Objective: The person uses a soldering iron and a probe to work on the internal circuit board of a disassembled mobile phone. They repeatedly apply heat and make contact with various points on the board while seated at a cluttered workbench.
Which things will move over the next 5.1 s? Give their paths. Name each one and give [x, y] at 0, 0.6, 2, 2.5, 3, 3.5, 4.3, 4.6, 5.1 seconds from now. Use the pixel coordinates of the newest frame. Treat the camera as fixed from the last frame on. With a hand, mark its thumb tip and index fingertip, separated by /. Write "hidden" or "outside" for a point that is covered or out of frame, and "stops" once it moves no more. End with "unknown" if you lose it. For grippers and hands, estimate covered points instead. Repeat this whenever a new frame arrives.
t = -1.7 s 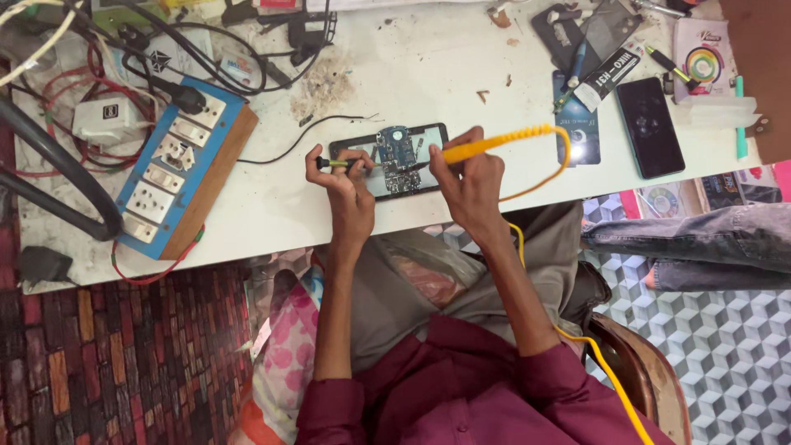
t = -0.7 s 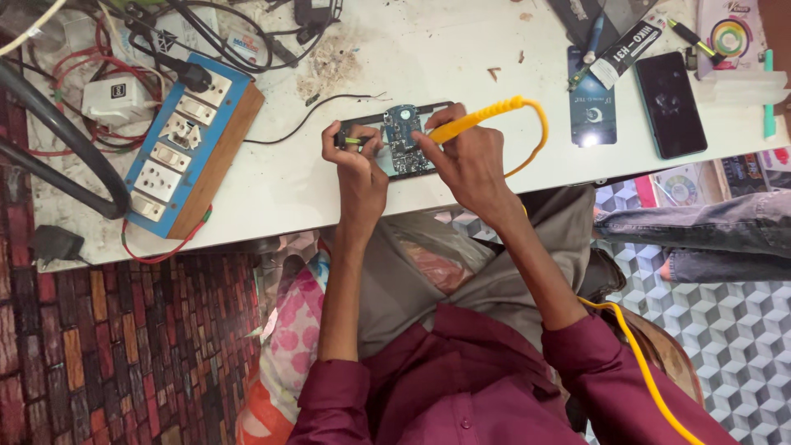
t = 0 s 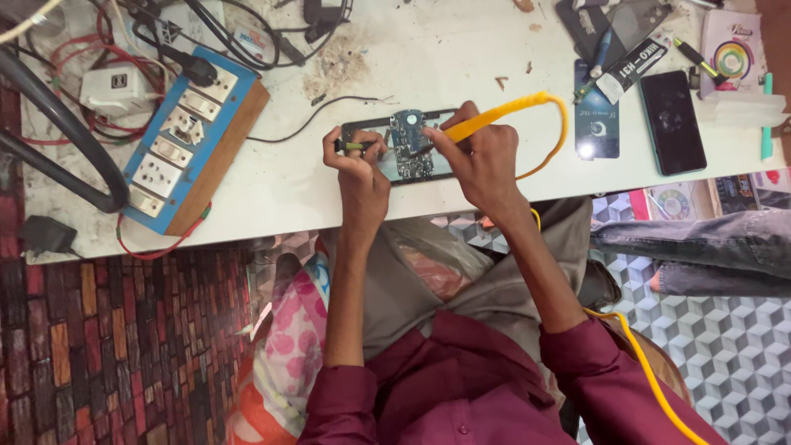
yellow soldering iron: [475, 124] [518, 147] [512, 148] [512, 146] [505, 141] [482, 127] [493, 131] [489, 127] [473, 146]
left hand: [371, 156]/[345, 129] [364, 161]/[339, 127] [368, 151]/[344, 128] [367, 149]/[340, 127] [369, 149]/[343, 126] [370, 149]/[344, 126] [373, 143]/[345, 124] stops
right hand: [430, 131]/[449, 134] [503, 133]/[497, 143] [493, 137]/[499, 143] [489, 136]/[492, 143] [475, 131]/[485, 143] [450, 119]/[470, 134] [453, 120]/[477, 132] [453, 116]/[470, 126] [434, 135]/[455, 142]

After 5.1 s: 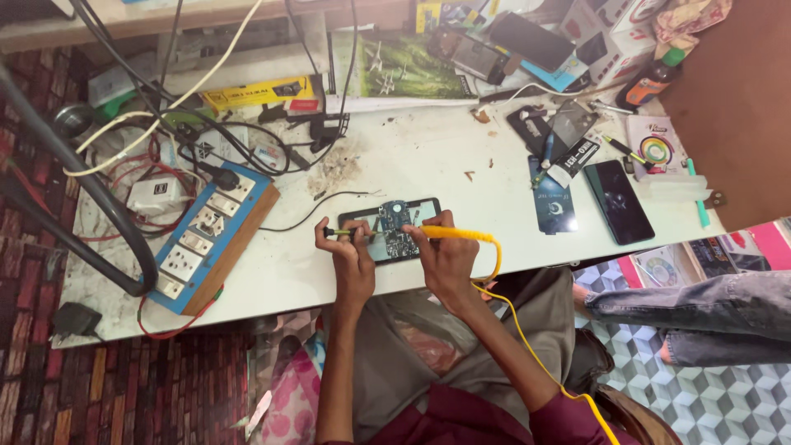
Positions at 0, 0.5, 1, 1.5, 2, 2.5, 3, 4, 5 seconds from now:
yellow soldering iron: [442, 232] [485, 219] [482, 226] [479, 232] [483, 223] [476, 221] [476, 220] [477, 220] [459, 210]
right hand: [408, 225]/[427, 229] [457, 211]/[461, 213] [466, 214]/[468, 222] [457, 220]/[462, 226] [467, 210]/[463, 220] [457, 209]/[456, 217] [458, 210]/[458, 219] [459, 207]/[457, 217] [433, 200]/[444, 210]

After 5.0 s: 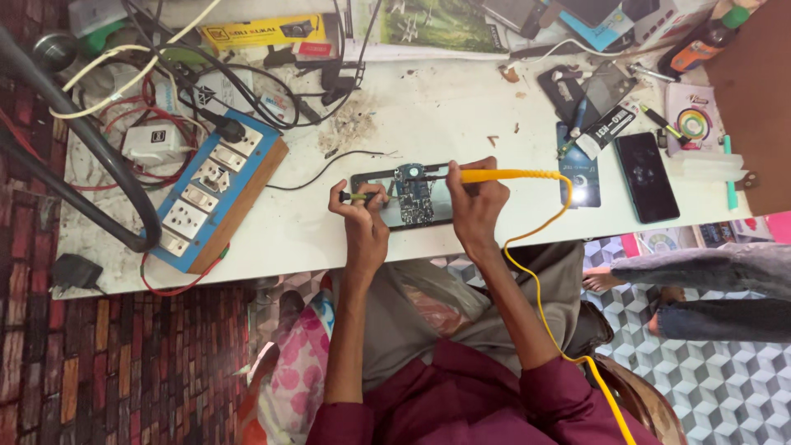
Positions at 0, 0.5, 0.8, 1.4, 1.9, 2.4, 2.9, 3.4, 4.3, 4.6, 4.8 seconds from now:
yellow soldering iron: [480, 176] [459, 138] [464, 141] [457, 151] [512, 193] [502, 197] stops
right hand: [453, 163]/[464, 175] [428, 137]/[452, 146] [431, 144]/[448, 147] [434, 141]/[441, 155] [499, 177]/[493, 191] [482, 183]/[484, 193] [482, 185]/[484, 192] [488, 185]/[488, 195] [490, 185]/[491, 198] [485, 187]/[487, 198] [481, 187]/[483, 197]

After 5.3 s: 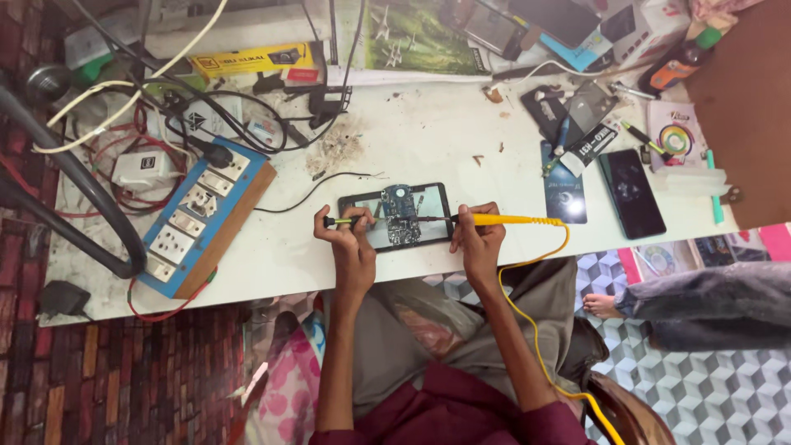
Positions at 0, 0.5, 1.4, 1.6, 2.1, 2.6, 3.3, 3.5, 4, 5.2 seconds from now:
left hand: [361, 220]/[337, 208] [359, 219]/[335, 207] [360, 212]/[336, 200] [362, 208]/[338, 195] [364, 204]/[337, 190] [364, 216]/[336, 203] [366, 220]/[338, 208] stops
right hand: [464, 208]/[469, 216] [465, 208]/[470, 218] [465, 203]/[467, 211] [475, 199]/[477, 197] [470, 202]/[473, 198] [478, 206]/[476, 214] [484, 209]/[481, 220] [475, 211]/[478, 220] stops

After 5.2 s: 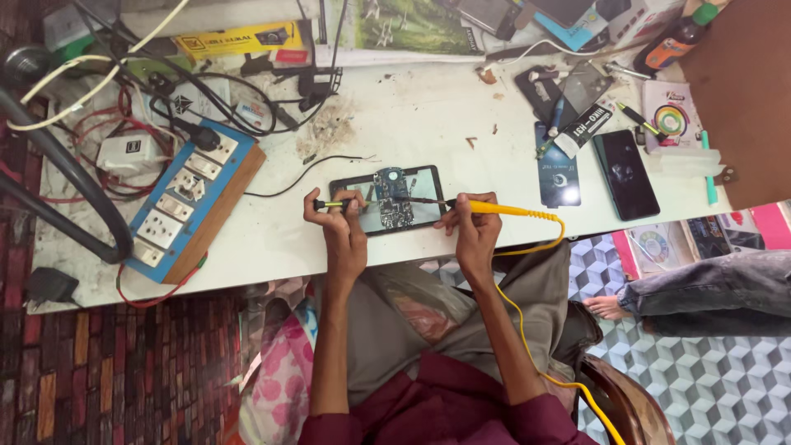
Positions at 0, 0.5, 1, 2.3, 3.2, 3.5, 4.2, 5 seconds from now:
yellow soldering iron: [482, 208] [483, 209] [485, 210] [481, 209] [484, 206] [495, 188] [493, 196] [494, 197]
right hand: [463, 196]/[464, 202] [463, 196]/[467, 205] [467, 198]/[468, 206] [460, 197]/[464, 205] [466, 192]/[466, 202] [482, 175]/[477, 184] [478, 185]/[479, 193] [479, 186]/[480, 195]

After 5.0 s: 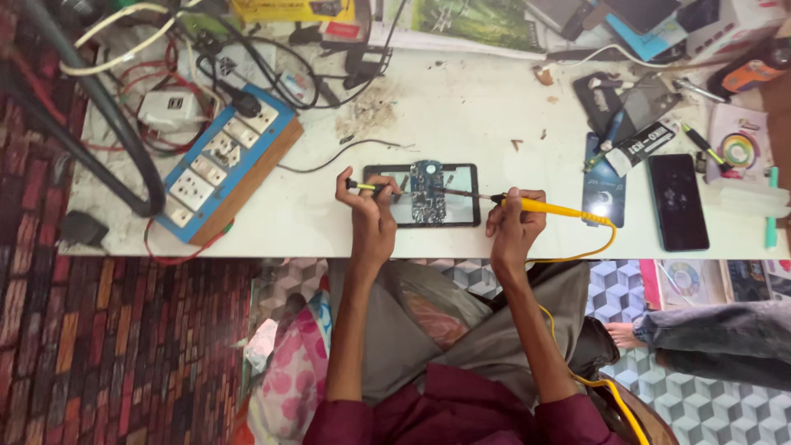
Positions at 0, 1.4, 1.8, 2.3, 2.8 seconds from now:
left hand: [385, 187]/[358, 169] [381, 188]/[354, 168] [384, 185]/[358, 165] [383, 178]/[355, 157] [382, 167]/[351, 146]

